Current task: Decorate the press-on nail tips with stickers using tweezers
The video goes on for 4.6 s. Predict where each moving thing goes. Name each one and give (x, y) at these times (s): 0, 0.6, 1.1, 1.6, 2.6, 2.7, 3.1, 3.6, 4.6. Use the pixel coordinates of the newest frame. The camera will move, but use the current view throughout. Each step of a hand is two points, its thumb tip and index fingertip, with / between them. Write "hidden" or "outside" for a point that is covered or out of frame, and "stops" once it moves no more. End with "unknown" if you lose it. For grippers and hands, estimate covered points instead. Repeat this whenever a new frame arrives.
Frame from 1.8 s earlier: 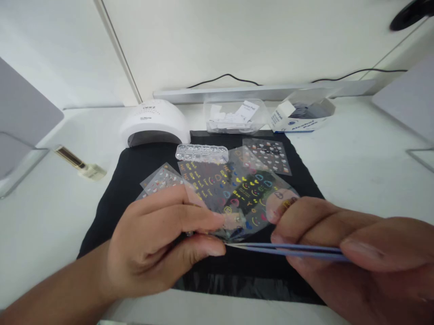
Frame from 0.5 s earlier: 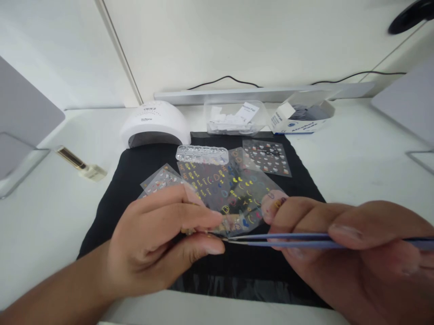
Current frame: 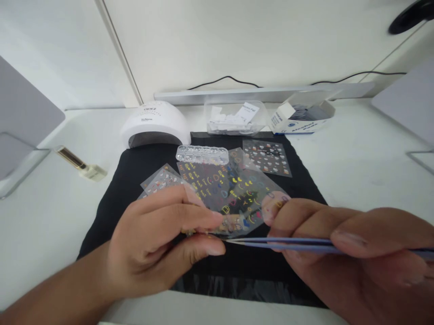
blue tweezers: hidden (331, 228) (321, 217) (320, 220) (311, 205) (307, 203) (293, 208) (211, 159) (201, 169)
clear sheet of neon nail stickers: (239, 193) (234, 192) (230, 192) (228, 192) (202, 179) (202, 178) (195, 178) stops
left hand: (226, 240)/(230, 223) (224, 239)/(225, 222) (223, 236)/(227, 222) (218, 230)/(227, 227) (199, 193)/(201, 184) (190, 176)/(192, 173) (165, 173)/(171, 169) (172, 224)/(176, 209) (185, 228)/(183, 225)

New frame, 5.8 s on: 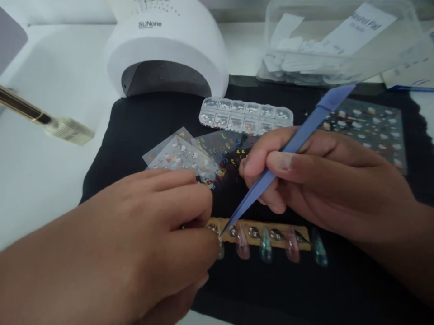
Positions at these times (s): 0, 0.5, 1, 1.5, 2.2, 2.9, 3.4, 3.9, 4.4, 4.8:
blue tweezers: (286, 154) (288, 154) (313, 144) (324, 141) (343, 137) (350, 135) hidden hidden hidden hidden
clear sheet of neon nail stickers: (227, 158) (227, 158) (227, 158) (227, 158) (227, 158) (227, 158) (227, 158) (227, 158) (227, 158) (236, 145)
left hand: (190, 243)/(209, 258) (195, 233)/(225, 247) (192, 238)/(201, 256) (194, 242)/(234, 255) (190, 206)/(202, 229) (201, 228)/(242, 259) (183, 147)/(186, 113) (217, 158)/(217, 131) (226, 158)/(225, 132) (215, 145)/(213, 122)
right hand: (259, 156)/(253, 175) (250, 162)/(250, 175) (287, 124)/(285, 147) (309, 114)/(300, 141) (338, 104)/(321, 144) (345, 103)/(324, 145) unknown

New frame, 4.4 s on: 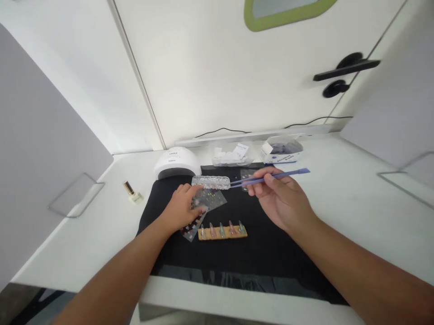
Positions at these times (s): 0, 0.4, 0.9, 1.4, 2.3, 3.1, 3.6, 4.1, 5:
blue tweezers: (270, 178) (269, 194) (297, 211) (264, 213) (264, 210) (254, 212) (257, 214) (272, 202) (257, 213)
clear sheet of neon nail stickers: (212, 199) (205, 194) (215, 191) (218, 201) (221, 202) (222, 196) (217, 204) stops
left hand: (203, 201)/(202, 190) (196, 195)/(195, 187) (215, 208)/(209, 201) (220, 227)/(215, 207) (213, 227)/(215, 209) (208, 219)/(218, 206) (215, 226)/(219, 208) (210, 227)/(216, 215) (216, 230)/(218, 209)
right hand: (262, 174)/(249, 167) (268, 192)/(257, 194) (296, 217)/(272, 210) (269, 216)/(251, 213) (272, 210)/(255, 209) (266, 214)/(247, 213) (278, 214)/(250, 213) (277, 198)/(267, 194) (262, 219)/(248, 213)

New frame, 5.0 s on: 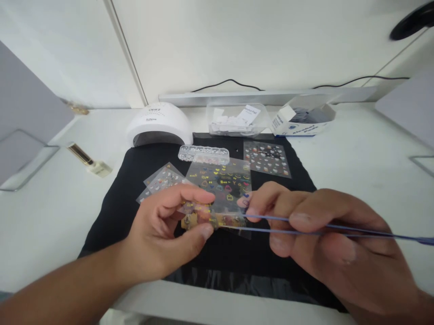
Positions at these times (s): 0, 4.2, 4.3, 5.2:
blue tweezers: (329, 230) (335, 149) (330, 152) hidden
clear sheet of neon nail stickers: (218, 190) (264, 139) (260, 141) hidden
wooden holder with nail tips: (79, 109) hidden (63, 152) (143, 166)
right hand: (339, 245)/(301, 227) (317, 130)/(299, 125) (314, 134)/(296, 122) unknown

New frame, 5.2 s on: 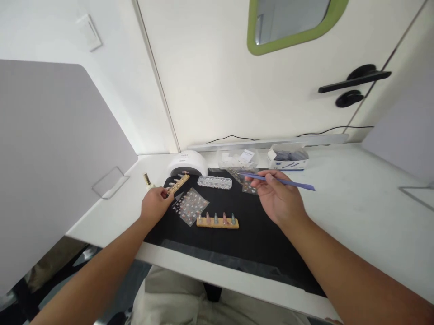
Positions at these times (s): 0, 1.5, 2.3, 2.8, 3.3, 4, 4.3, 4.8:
blue tweezers: hidden (279, 184) (248, 194) (239, 194) (238, 199) (239, 198) (236, 196) (233, 199)
clear sheet of neon nail stickers: hidden (244, 175) (218, 192) (216, 189) (218, 192) (217, 193) (211, 191) (214, 194)
wooden holder with nail tips: (178, 185) (185, 173) stops

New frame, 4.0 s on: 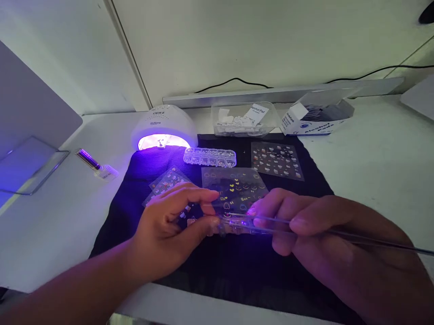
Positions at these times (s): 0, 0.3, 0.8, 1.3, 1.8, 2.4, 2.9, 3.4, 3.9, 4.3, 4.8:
blue tweezers: (325, 234) (310, 223) (294, 228) (302, 229) (321, 242) (318, 250) (328, 254) (346, 265) (343, 264) (343, 267) (334, 267)
clear sheet of neon nail stickers: (235, 197) (223, 194) (228, 198) (234, 202) (236, 197) (241, 201) (242, 200) (245, 201) (244, 203) stops
left hand: (219, 217)/(224, 199) (206, 206)/(209, 189) (215, 215)/(219, 203) (216, 226)/(220, 189) (219, 226)/(226, 198) (217, 221)/(224, 211) (220, 225)/(226, 219) (223, 228)/(231, 226) (222, 232)/(231, 228) stops
right hand: (306, 238)/(306, 238) (290, 216)/(297, 220) (278, 224)/(283, 231) (288, 220)/(288, 226) (290, 241)/(302, 244) (307, 255)/(299, 257) (319, 263)/(305, 266) (319, 272)/(309, 277) (315, 271)/(311, 279) (323, 277)/(308, 281) (316, 271)/(303, 277)

